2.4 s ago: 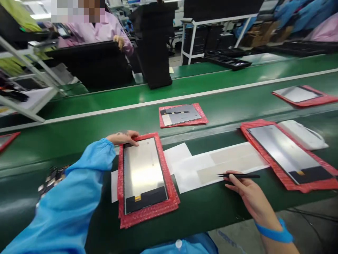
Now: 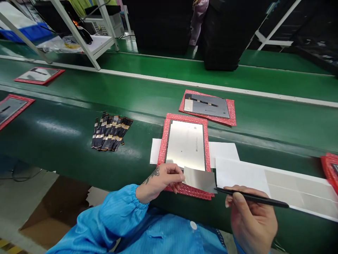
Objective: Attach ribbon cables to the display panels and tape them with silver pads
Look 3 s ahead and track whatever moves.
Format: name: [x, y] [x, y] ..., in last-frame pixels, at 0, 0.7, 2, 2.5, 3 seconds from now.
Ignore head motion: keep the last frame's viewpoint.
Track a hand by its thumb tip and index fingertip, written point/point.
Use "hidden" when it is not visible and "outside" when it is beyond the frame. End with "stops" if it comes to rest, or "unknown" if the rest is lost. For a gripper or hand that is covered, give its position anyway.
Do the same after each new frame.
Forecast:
black tweezers: [251, 197] [230, 192] stops
left hand: [192, 177]/[181, 180] [181, 176]/[178, 184] [181, 175]/[179, 185] [179, 174]/[178, 180] [203, 202]/[203, 176]
right hand: [235, 190]/[237, 191] [220, 184]/[218, 187] [220, 186]/[218, 187] [219, 185]/[218, 186] [222, 184]/[218, 186]

